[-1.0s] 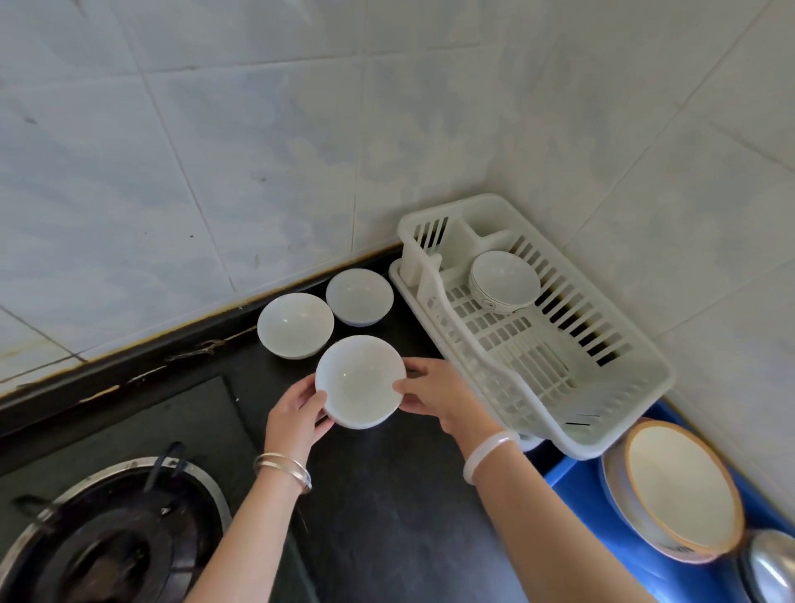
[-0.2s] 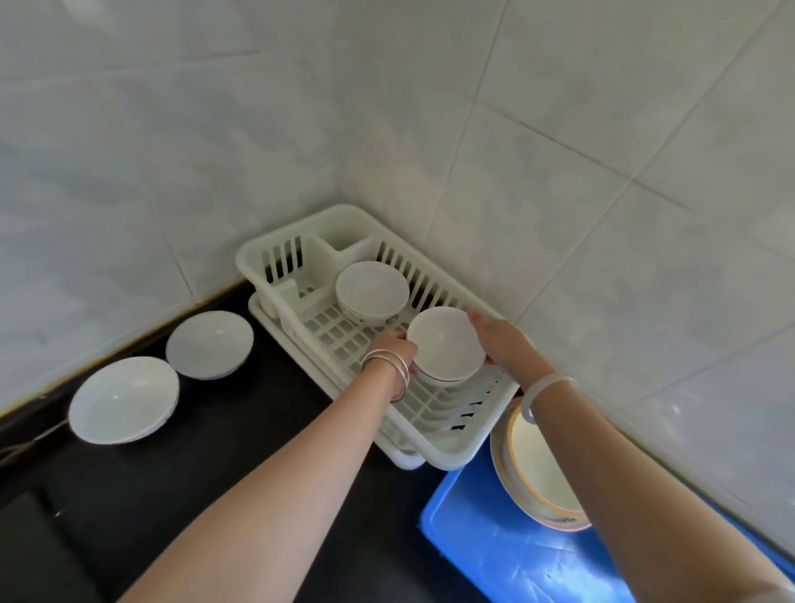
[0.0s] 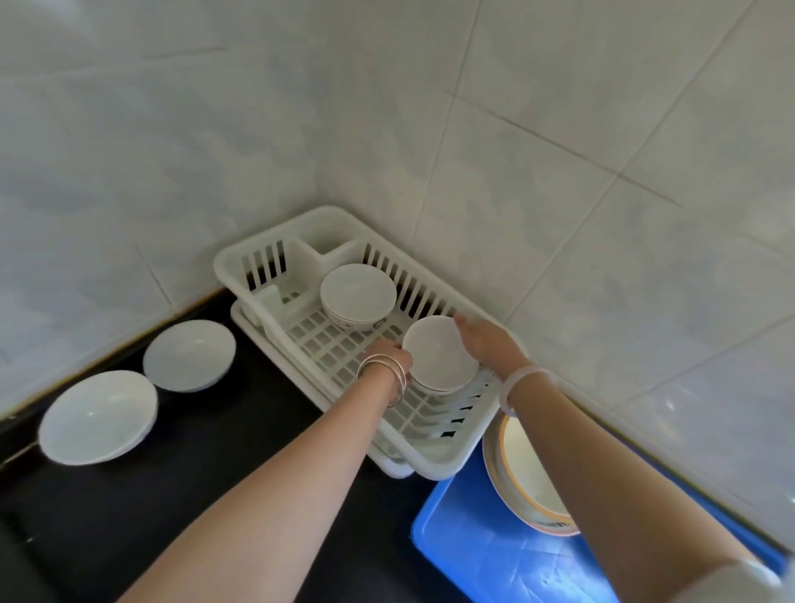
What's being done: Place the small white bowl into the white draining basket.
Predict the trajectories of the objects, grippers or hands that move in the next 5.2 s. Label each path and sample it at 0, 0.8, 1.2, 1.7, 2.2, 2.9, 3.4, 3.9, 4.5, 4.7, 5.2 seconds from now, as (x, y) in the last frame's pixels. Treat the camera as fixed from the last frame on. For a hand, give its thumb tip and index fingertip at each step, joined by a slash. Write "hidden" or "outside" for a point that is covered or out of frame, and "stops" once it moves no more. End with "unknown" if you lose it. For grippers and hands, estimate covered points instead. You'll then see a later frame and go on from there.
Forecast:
shallow white bowl: (98, 418) (98, 418) (98, 418) (98, 418) (111, 414) (110, 422) (111, 419) (215, 337) (363, 348) (366, 354) (362, 361)
small greyish-white bowl: (189, 356) (189, 356) (189, 356) (189, 356) (189, 356) (96, 404) (103, 408) (207, 327) (362, 339) (366, 347) (363, 353)
left hand: (404, 366)/(411, 355) (410, 362)/(412, 353) (349, 330)/(363, 339) (116, 421)/(97, 400) (77, 455)/(41, 431) (35, 431)/(73, 420) (55, 434)/(70, 421) (147, 333)/(164, 322) (322, 326)/(331, 332) (323, 331)/(331, 344) (339, 335)/(345, 342)
right hand: (459, 309)/(462, 328) (458, 329)/(470, 341) (401, 312)/(390, 316) (234, 365)/(234, 371) (231, 368)/(227, 359) (157, 383)/(156, 392) (143, 401)/(146, 387) (260, 327)/(257, 314) (394, 362)/(387, 366) (395, 369)/(386, 377) (387, 372)/(385, 381)

